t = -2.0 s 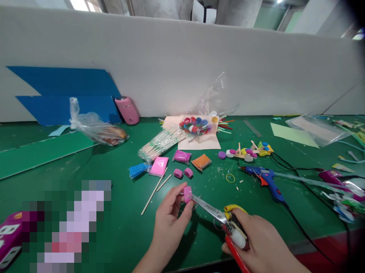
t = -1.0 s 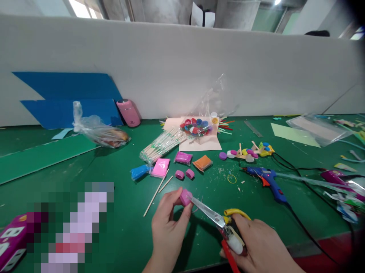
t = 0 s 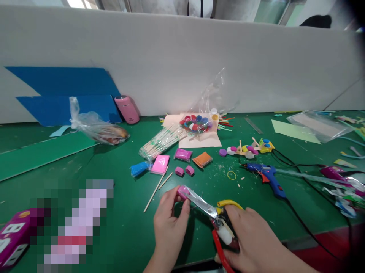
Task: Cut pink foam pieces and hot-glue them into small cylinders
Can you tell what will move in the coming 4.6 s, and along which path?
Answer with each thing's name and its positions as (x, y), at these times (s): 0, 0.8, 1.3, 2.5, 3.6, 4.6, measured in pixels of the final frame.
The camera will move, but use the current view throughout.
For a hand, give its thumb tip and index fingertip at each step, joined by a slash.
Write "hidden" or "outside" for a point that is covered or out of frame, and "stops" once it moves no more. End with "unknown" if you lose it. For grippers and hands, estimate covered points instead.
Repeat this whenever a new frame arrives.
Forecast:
red and yellow handled scissors: (220, 220) (220, 220) (221, 223) (223, 225) (224, 231) (221, 231)
right hand: (222, 250)/(226, 226) (222, 242)/(226, 227) (224, 241)/(226, 229) (224, 245)/(226, 233) (226, 251)/(224, 235) (224, 254)/(219, 235)

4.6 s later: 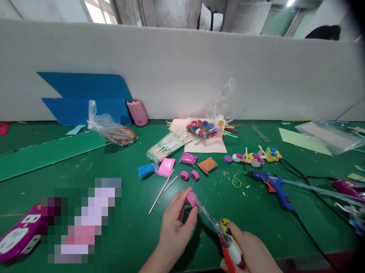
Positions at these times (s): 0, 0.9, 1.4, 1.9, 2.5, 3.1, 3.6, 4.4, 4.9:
right hand: (228, 263)/(224, 243) (229, 264)/(227, 249) (230, 265)/(226, 247) (225, 264)/(224, 247) (226, 266)/(224, 248) (224, 265)/(221, 246) (221, 265)/(221, 246) (221, 266)/(220, 246) (222, 268)/(221, 247)

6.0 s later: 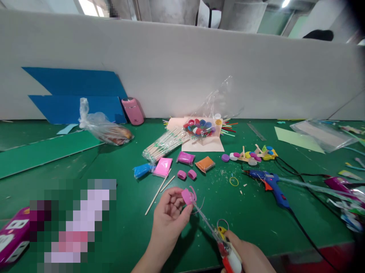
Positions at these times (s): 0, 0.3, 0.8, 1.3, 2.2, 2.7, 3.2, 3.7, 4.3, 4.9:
left hand: (192, 204)/(185, 192) (192, 205)/(188, 191) (193, 209)/(189, 193) (192, 210)/(188, 192) (196, 210)/(194, 193) (193, 210)/(193, 191) (193, 210)/(189, 189) (194, 211)/(193, 193) stops
right hand: (217, 266)/(219, 247) (216, 265)/(218, 246) (217, 266)/(217, 246) (218, 265)/(219, 247) (221, 267)/(220, 249) (225, 268)/(222, 247) stops

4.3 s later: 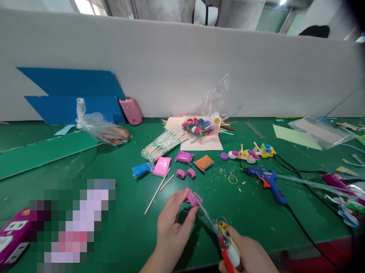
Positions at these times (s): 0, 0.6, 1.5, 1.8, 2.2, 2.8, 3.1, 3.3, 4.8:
red and yellow handled scissors: (225, 240) (226, 239) (226, 243) (225, 241) (225, 241) (225, 236) (229, 227) (230, 227) (225, 229)
pink bottle cap: (192, 198) (192, 198) (191, 200) (192, 200) (191, 200) (195, 201) (192, 198) (190, 197) (184, 204)
left hand: (193, 211)/(191, 192) (194, 209)/(189, 191) (193, 212)/(190, 193) (193, 212)/(191, 194) (195, 212)/(190, 193) (196, 213)/(192, 194) (194, 210)/(189, 192) (194, 207)/(187, 191) (190, 210)/(183, 195)
right hand: (225, 264)/(222, 247) (226, 264)/(225, 245) (224, 265)/(223, 245) (225, 266)/(223, 244) (225, 262)/(223, 245) (221, 254)/(223, 240) (225, 246)/(230, 238) (226, 246)/(232, 242) (225, 256)/(226, 234)

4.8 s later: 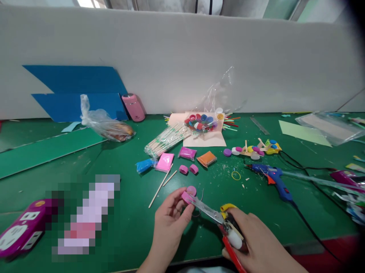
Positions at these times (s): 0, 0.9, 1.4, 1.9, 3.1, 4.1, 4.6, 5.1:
left hand: (193, 204)/(186, 190) (196, 210)/(193, 193) (194, 211)/(191, 193) (193, 211)/(191, 193) (195, 210)/(192, 192) (194, 209)/(192, 191) (194, 209)/(189, 194) (196, 204)/(190, 192)
right hand: (228, 249)/(229, 229) (226, 251)/(233, 234) (226, 246)/(232, 234) (228, 248)/(231, 233) (227, 245)/(231, 230) (229, 245)/(232, 233) (228, 236)/(233, 227) (230, 244)/(234, 230)

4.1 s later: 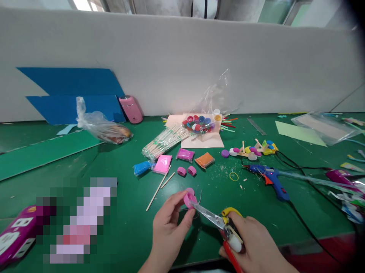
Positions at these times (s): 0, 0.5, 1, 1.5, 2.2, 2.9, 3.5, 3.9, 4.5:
red and yellow handled scissors: (228, 228) (230, 221) (231, 226) (229, 224) (235, 209) (240, 195) stops
pink bottle cap: (189, 199) (189, 199) (188, 198) (191, 201) (186, 200) (180, 202) (183, 193) (178, 182) (177, 188)
thin plastic ring trimming: hidden (222, 221) (222, 221) (222, 221) (222, 221) (222, 221) (207, 220) (249, 242) hidden
curled thin plastic trimming: (197, 211) (197, 211) (197, 211) (197, 211) (197, 211) (197, 211) (205, 224) (250, 248) hidden
left hand: (192, 212)/(189, 194) (191, 212)/(186, 196) (193, 206)/(187, 194) (194, 211)/(190, 198) (188, 208)/(184, 196) (183, 205)/(183, 197) (186, 197)/(188, 191) (181, 184)/(181, 182) (178, 195)/(177, 185)
right hand: (227, 247)/(231, 235) (227, 238)/(232, 229) (229, 247)/(233, 232) (226, 246)/(232, 231) (229, 219)/(236, 212) (243, 202)/(244, 191) (217, 224)/(209, 224) (259, 250)/(254, 245) (189, 200)/(182, 187)

